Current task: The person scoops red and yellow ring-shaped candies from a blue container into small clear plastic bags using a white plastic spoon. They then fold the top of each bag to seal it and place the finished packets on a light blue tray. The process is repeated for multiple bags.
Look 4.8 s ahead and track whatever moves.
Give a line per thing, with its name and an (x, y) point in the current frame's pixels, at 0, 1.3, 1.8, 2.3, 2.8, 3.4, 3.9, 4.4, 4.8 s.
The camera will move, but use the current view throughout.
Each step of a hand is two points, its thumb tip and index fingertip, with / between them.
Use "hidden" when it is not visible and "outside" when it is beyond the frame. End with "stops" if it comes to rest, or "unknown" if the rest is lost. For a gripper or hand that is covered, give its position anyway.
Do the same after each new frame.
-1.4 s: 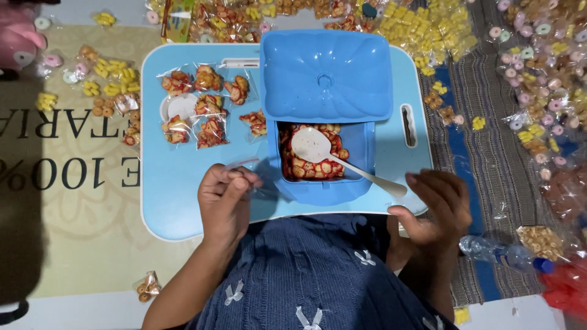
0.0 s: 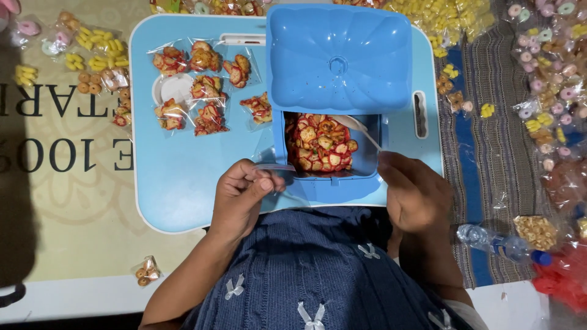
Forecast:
white plastic spoon: (365, 134) (376, 171) (392, 175) (396, 176) (380, 171) (370, 167) (362, 166) (383, 177) (419, 187)
small clear plastic candy bag: (273, 176) (310, 199) (301, 195) (261, 176) (279, 162) (273, 137) (282, 150) (292, 156) (306, 158)
blue container with hinged lid: (336, 110) (346, 134) stops
left hand: (272, 181)/(266, 179) (299, 210)/(295, 210) (287, 200)/(282, 200) (245, 169)/(260, 161) (272, 158)/(278, 157) (256, 157)/(264, 138) (266, 161)/(268, 156) (280, 164)/(275, 155) (292, 161)/(291, 150)
right hand: (394, 176)/(377, 164) (427, 177)/(414, 175) (479, 192)/(462, 179) (497, 187)/(489, 174) (470, 184)/(458, 167) (455, 174)/(441, 161) (443, 179)/(430, 166) (486, 197)/(473, 184) (545, 227)/(518, 208)

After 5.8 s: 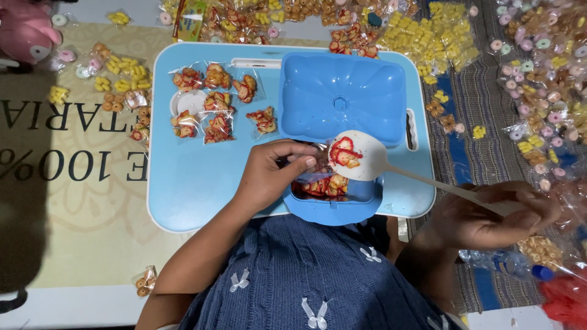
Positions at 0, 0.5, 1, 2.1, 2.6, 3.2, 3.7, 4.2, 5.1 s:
white plastic spoon: (411, 175) (406, 176) (402, 178) (405, 155) (400, 170) (457, 186) (375, 175) (360, 159) (375, 163)
small clear plastic candy bag: (315, 163) (312, 170) (309, 172) (311, 158) (314, 155) (307, 137) (279, 133) (289, 136) (279, 117)
left hand: (313, 160)/(315, 150) (314, 155)/(316, 163) (314, 154)/(316, 166) (299, 142)/(311, 150) (295, 144)/(309, 136) (285, 143)/(301, 129) (254, 128)/(276, 113) (276, 142)/(281, 118) (277, 134)/(274, 102)
right hand: (537, 215)/(518, 204) (529, 210)/(512, 194) (527, 203)/(513, 189) (498, 243)/(494, 226) (494, 271)/(484, 269) (547, 262)/(568, 290) (433, 192)/(419, 176) (426, 167)/(411, 158) (444, 166)/(433, 163)

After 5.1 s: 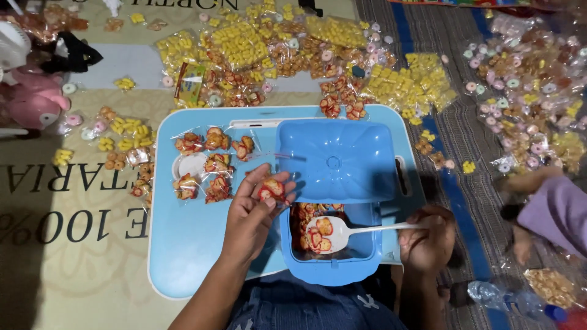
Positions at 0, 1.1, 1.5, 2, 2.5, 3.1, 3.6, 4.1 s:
white plastic spoon: (367, 229) (433, 253) (419, 255) (404, 251) (400, 229) (354, 249) stops
small clear plastic candy bag: (272, 183) (303, 207) (312, 229) (313, 228) (312, 224) (289, 211) (315, 224) (315, 229)
left hand: (272, 201)/(268, 169) (312, 223)/(303, 179) (325, 243)/(316, 189) (325, 241)/(316, 187) (321, 232)/(322, 197) (297, 224)/(283, 186) (331, 245)/(325, 199) (329, 254)/(331, 210)
right hand: (434, 219)/(423, 216) (553, 263)/(535, 238) (557, 286)/(536, 264) (533, 299)/(519, 272) (515, 255)/(499, 257) (454, 249)/(441, 216) (344, 256)/(348, 204) (337, 276)/(326, 210)

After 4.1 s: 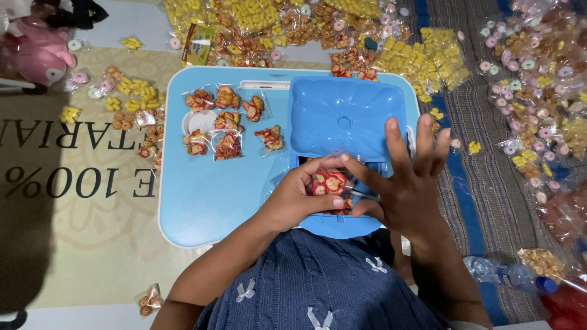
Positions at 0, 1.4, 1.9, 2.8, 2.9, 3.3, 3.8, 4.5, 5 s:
small clear plastic candy bag: (328, 180) (324, 182) (316, 182) (301, 172) (301, 171) (306, 174) (330, 176) (378, 189) (326, 202)
left hand: (342, 202)/(345, 163) (334, 207)/(334, 155) (327, 204)/(328, 163) (314, 183)/(312, 148) (314, 184)/(312, 150) (318, 185)/(318, 156) (342, 189)/(340, 153) (249, 301)/(270, 277) (308, 213)/(316, 178)
right hand: (351, 218)/(343, 156) (381, 202)/(367, 137) outside/(458, 326) (393, 205)/(381, 182) (429, 209)/(452, 185) (391, 262)/(389, 269) (390, 226)/(392, 203) (391, 202)/(393, 199) (341, 213)/(340, 208)

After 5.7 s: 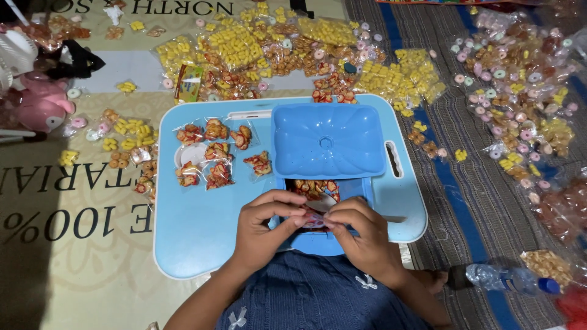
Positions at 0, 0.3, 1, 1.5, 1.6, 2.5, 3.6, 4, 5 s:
small clear plastic candy bag: (314, 218) (313, 218) (308, 193) (304, 199) (302, 204) (306, 209) (294, 189) (299, 188) (326, 211)
left hand: (303, 218)/(306, 211) (302, 217)/(307, 211) (299, 179)/(300, 171) (305, 181)/(307, 173) (305, 184)/(310, 176) (303, 197)/(309, 190) (281, 179)/(283, 171) (284, 183)/(287, 174) (318, 211)/(313, 181)
right hand: (328, 222)/(326, 217) (324, 224)/(323, 210) (330, 178)/(324, 177) (313, 184)/(310, 184) (309, 182)/(305, 181) (316, 186)/(312, 189) (488, 209)/(488, 197) (499, 229)/(492, 207) (347, 200)/(338, 189)

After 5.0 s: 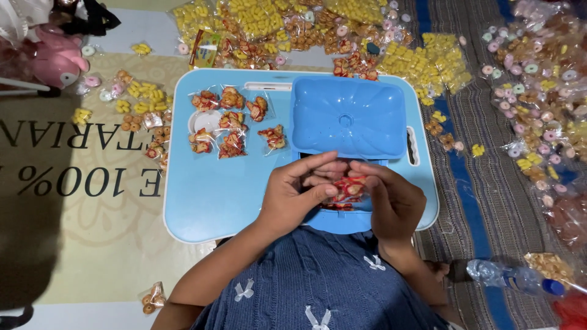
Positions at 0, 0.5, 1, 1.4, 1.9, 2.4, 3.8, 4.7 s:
small clear plastic candy bag: (347, 188) (340, 193) (344, 198) (342, 197) (263, 164) (91, 155) (203, 128) (203, 128)
left hand: (339, 188)/(336, 157) (325, 184)/(329, 176) (324, 184)/(338, 191) (320, 180)/(340, 182) (263, 171)/(258, 147) (89, 162)/(61, 159) (272, 202)/(277, 193) (300, 217)/(293, 212)
right hand: (370, 179)/(360, 167) (362, 183)/(362, 172) (365, 181)/(359, 190) (372, 181)/(358, 191) (361, 221)/(361, 217) (388, 234)/(385, 229) (449, 207)/(459, 183) (432, 209)/(443, 176)

